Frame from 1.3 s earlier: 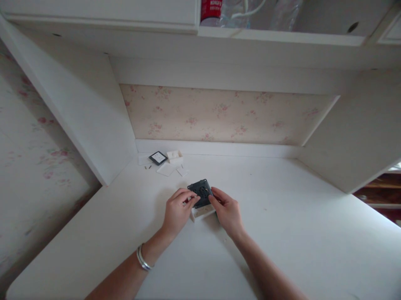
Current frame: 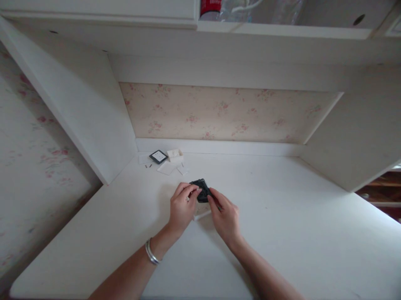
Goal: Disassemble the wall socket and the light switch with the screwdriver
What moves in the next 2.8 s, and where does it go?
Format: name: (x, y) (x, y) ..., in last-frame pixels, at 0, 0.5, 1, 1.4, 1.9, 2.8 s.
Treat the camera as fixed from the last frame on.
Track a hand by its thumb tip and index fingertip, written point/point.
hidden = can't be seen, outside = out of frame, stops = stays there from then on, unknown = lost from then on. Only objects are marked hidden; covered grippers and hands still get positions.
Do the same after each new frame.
dark square socket module: (200, 190) (217, 181) (218, 173) (201, 164) (181, 165) (184, 162)
white square mounting box: (202, 212) (202, 212) (202, 212) (202, 212) (202, 212) (195, 160)
small metal screw: (199, 189) (178, 175) (172, 172) (167, 170) stops
left hand: (199, 190)/(201, 189) (178, 175)/(178, 176) (172, 169)/(171, 171) (171, 177)/(173, 174) (171, 178)/(174, 176) (184, 172)/(186, 170)
right hand: (211, 198)/(208, 189) (227, 185)/(229, 179) (226, 176)/(228, 172) (208, 160)/(209, 160) (193, 159)/(194, 157) (207, 174)/(209, 181)

